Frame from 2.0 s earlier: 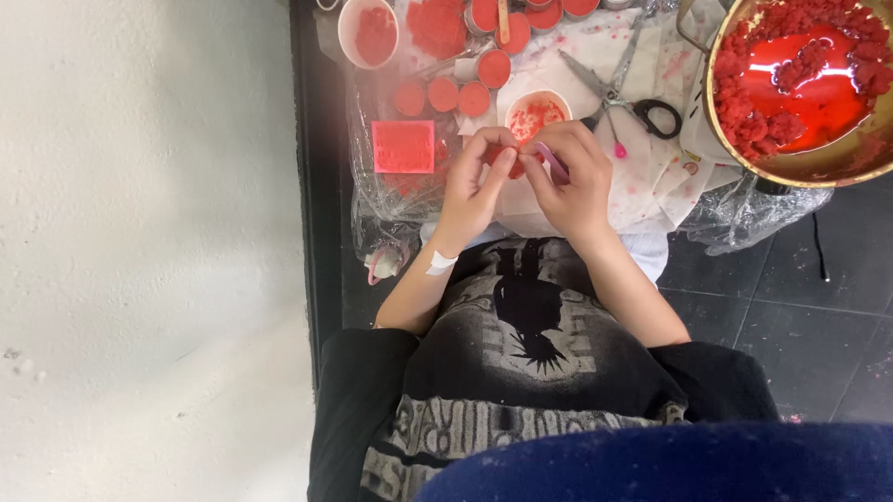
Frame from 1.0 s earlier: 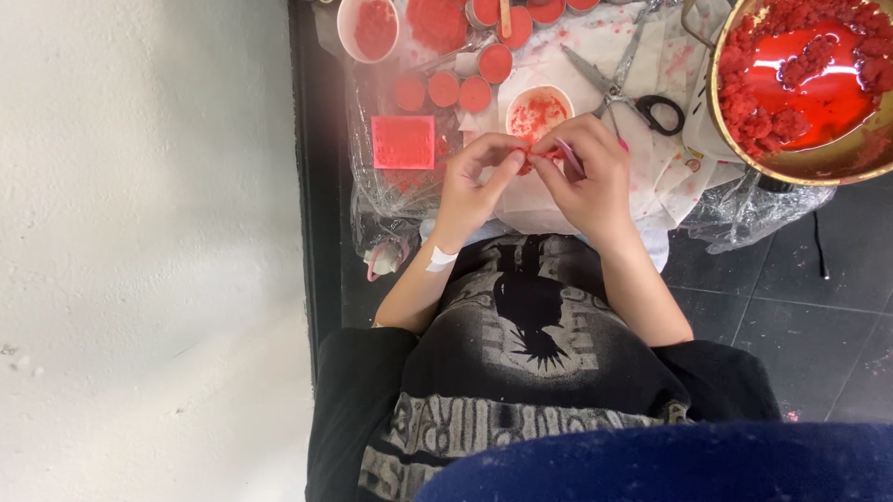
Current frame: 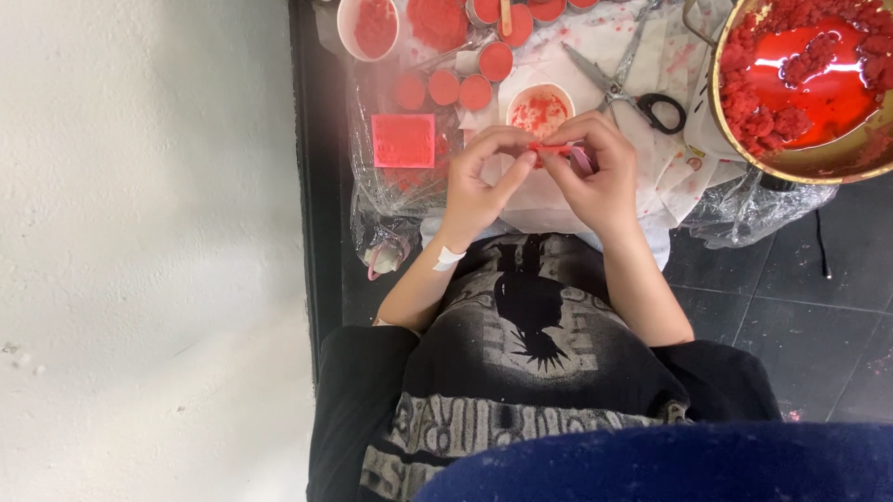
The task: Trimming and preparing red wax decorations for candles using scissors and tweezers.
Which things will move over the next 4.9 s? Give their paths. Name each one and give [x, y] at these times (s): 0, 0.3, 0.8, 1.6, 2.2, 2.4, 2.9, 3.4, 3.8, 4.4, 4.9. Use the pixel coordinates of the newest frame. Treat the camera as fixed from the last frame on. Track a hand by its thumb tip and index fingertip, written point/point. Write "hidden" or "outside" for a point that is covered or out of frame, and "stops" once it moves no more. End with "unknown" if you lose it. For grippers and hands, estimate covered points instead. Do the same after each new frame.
red wax sheet piece: [544, 152] [547, 157] [555, 161] [556, 151] [557, 146] [552, 144] [554, 139] [554, 138] [545, 143] [557, 132] [567, 121]
pink tweezers: [576, 158] [580, 156] [578, 155] [576, 154] [571, 149] [571, 147] [573, 145] [575, 144] [575, 140] [595, 124] [608, 126]
left hand: [528, 156]/[529, 140] [531, 158]/[532, 143] [531, 150]/[544, 142] [542, 158]/[539, 142] [537, 140]/[534, 133] [528, 137]/[531, 114] [530, 149]/[534, 136] [509, 128]/[516, 121] [496, 116]/[491, 109] [618, 53]/[623, 21] [546, 136]/[546, 111]
right hand: [544, 151]/[553, 139] [543, 158]/[549, 150] [540, 154]/[552, 143] [550, 151]/[557, 142] [554, 142]/[557, 134] [550, 146]/[551, 129] [539, 152]/[551, 124] [539, 155]/[555, 127] [546, 146]/[548, 133] [573, 127]/[571, 112] [580, 126]/[577, 122]

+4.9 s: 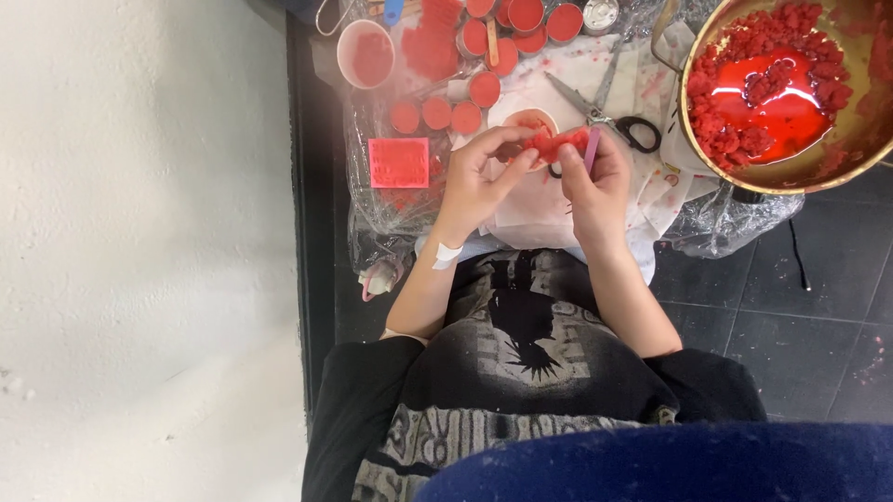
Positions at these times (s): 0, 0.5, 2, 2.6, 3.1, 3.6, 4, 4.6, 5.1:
red wax sheet piece: [554, 144] [526, 146] [518, 165] [510, 154] [525, 160] [533, 165] [539, 165] [531, 160] [507, 140]
pink tweezers: [592, 148] [601, 142] [574, 155] [806, 127] [593, 162] [592, 167] [598, 157] [583, 152] [591, 148]
left hand: [534, 158]/[534, 135] [521, 147]/[524, 135] [530, 163]/[529, 135] [513, 151]/[513, 109] [533, 166]/[534, 146] [536, 158]/[543, 148] [548, 171]/[541, 137] [542, 176]/[519, 128] [524, 156]/[504, 115]
right hand: [566, 148]/[562, 144] [578, 141]/[571, 133] [544, 160]/[548, 155] [792, 136]/[776, 113] [539, 168]/[546, 151] [544, 166]/[558, 161] [560, 162]/[563, 160] [560, 163]/[555, 154] [569, 158]/[564, 156]

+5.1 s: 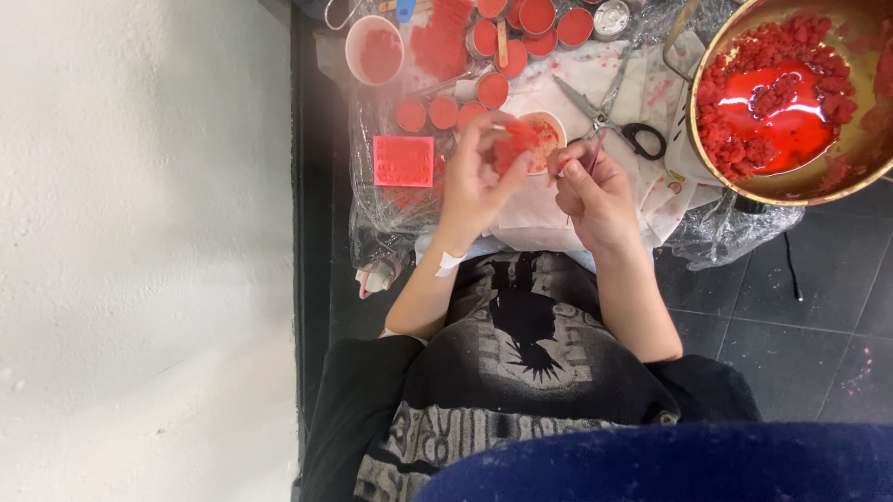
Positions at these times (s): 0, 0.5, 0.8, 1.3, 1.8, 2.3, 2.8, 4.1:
red wax sheet piece: [513, 144] [477, 125] [477, 125] [477, 125] [477, 125] [477, 125] [477, 125] [526, 173]
pink tweezers: [596, 153] [597, 163] [596, 168] [593, 163] [576, 164] [637, 160] [833, 167] [577, 160]
left hand: [529, 159]/[510, 119] [534, 180]/[537, 157] [536, 178]/[540, 167] [539, 172]/[541, 169] [544, 174]/[540, 159] [503, 162]/[507, 150] [380, 87]/[375, 61] [532, 171]/[534, 156]
right hand: [573, 163]/[568, 161] [558, 167]/[564, 155] [555, 174]/[565, 162] [552, 171]/[560, 163] [548, 173]/[553, 169] [607, 162]/[612, 156] [813, 137]/[817, 151] [544, 171]/[548, 157]

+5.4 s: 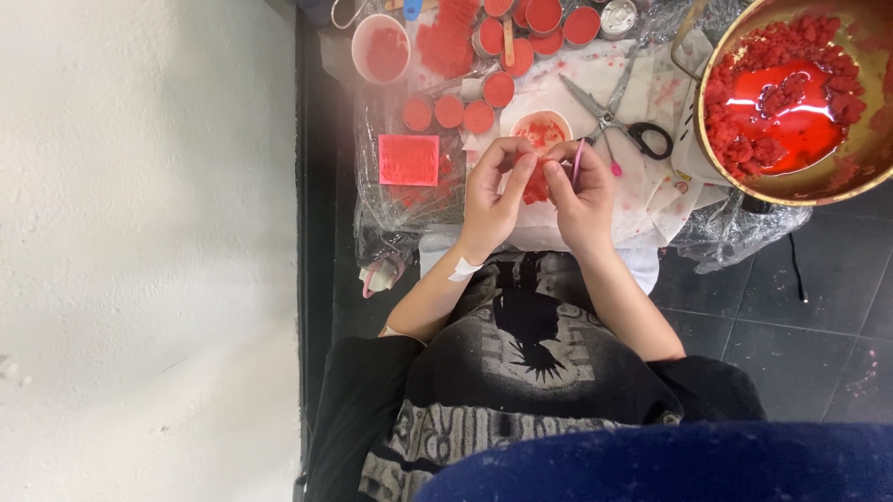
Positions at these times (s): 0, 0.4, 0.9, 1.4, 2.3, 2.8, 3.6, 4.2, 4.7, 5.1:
red wax sheet piece: [534, 179] [535, 174] [513, 168] [475, 125] [475, 125] [475, 125] [475, 125] [466, 131] [516, 171] [511, 174]
pink tweezers: [578, 162] [578, 160] [592, 146] [592, 154] [589, 159] [614, 160] [753, 167] [630, 177] [575, 165] [575, 165]
left hand: [531, 160]/[533, 153] [526, 155]/[531, 149] [513, 149]/[514, 142] [540, 169]/[551, 134] [541, 174]/[539, 164] [514, 167]/[512, 157] [476, 153]/[459, 145] [468, 142]/[464, 133] [516, 177]/[517, 163] [525, 176]/[527, 163]
right hand: [549, 165]/[552, 160] [548, 162]/[552, 157] [574, 145]/[570, 143] [559, 158]/[565, 148] [552, 169]/[566, 150] [577, 168]/[597, 152] [742, 134]/[750, 127] [622, 164]/[620, 157] [552, 169]/[551, 163] [546, 176]/[546, 172]

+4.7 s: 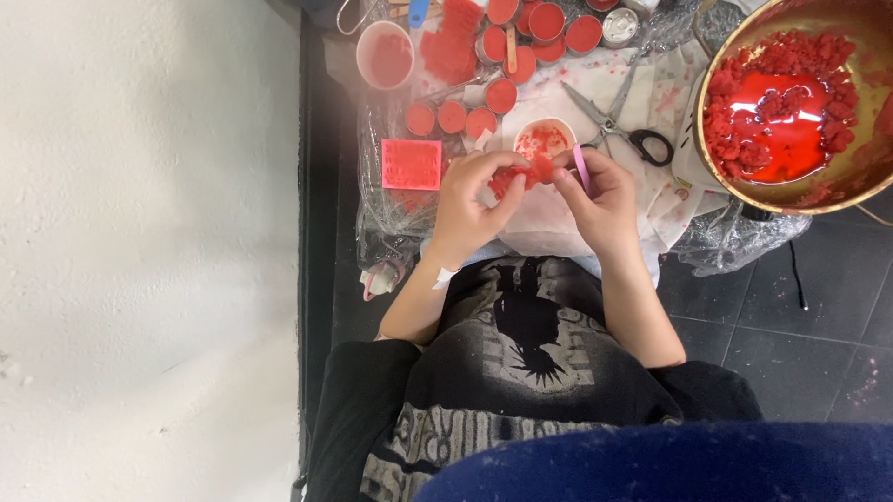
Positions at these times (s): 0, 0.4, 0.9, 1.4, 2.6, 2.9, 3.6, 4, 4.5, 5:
red wax sheet piece: [522, 173] [516, 176] [513, 170] [485, 147] [478, 149] [485, 151] [530, 165] [526, 166] [580, 161] [771, 126]
pink tweezers: [580, 167] [580, 168] [612, 153] hidden [491, 119] stops
black-handled scissors: [608, 125] [608, 125] [608, 125] [608, 125] [603, 138] [593, 153] [568, 200] [564, 199] [604, 205] [755, 218]
left hand: [522, 179]/[522, 165] [531, 178]/[533, 165] [524, 173]/[525, 157] [493, 149]/[492, 136] [487, 149]/[486, 133] [499, 150]/[494, 125] [545, 163]/[551, 144] [544, 165]/[547, 148] [601, 159]/[607, 137] [774, 120]/[813, 103]
right hand: [557, 171]/[556, 166] [550, 178]/[551, 175] [595, 158]/[593, 160] [508, 180]/[529, 113] [593, 186]/[629, 142] [583, 189]/[622, 143] [569, 267]/[545, 223] [565, 263]/[545, 225] [591, 271]/[576, 232] [781, 273]/[710, 242]

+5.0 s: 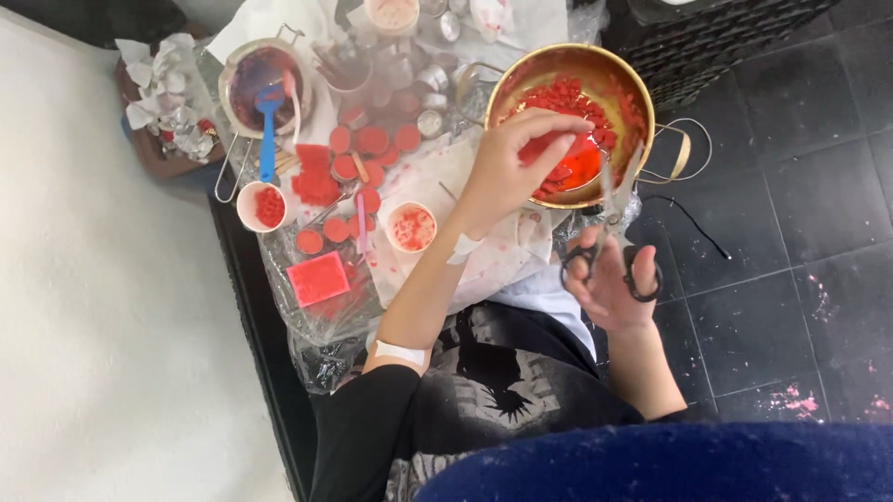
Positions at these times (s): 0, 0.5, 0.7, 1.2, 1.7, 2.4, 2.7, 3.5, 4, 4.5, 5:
red wax sheet piece: [553, 146] [545, 129] [562, 125] [565, 141] [568, 147] [589, 143] [588, 142] [590, 145] [582, 147] [562, 162] [561, 167]
black-handled scissors: [614, 213] [614, 212] [624, 215] [615, 218] [610, 214] [623, 211] [616, 215] [612, 209] [609, 207] [578, 218] [573, 219]
left hand: [567, 142]/[584, 124] [540, 119]/[535, 82] [558, 131]/[553, 85] [580, 147]/[589, 121] [590, 157]/[609, 118] [603, 157]/[623, 128] [604, 150]/[624, 126] [605, 148]/[622, 130] [576, 92]/[583, 70] [546, 182]/[545, 149] [543, 179]/[546, 150]
right hand: [648, 249]/[592, 242] [614, 251]/[593, 242] [631, 263]/[592, 244] [615, 267]/[589, 247] [594, 275]/[591, 257] [616, 273]/[614, 263] [613, 276]/[611, 266] [612, 271]/[609, 261] [605, 266]/[602, 261] [577, 272]/[577, 262] [573, 275]/[577, 264]

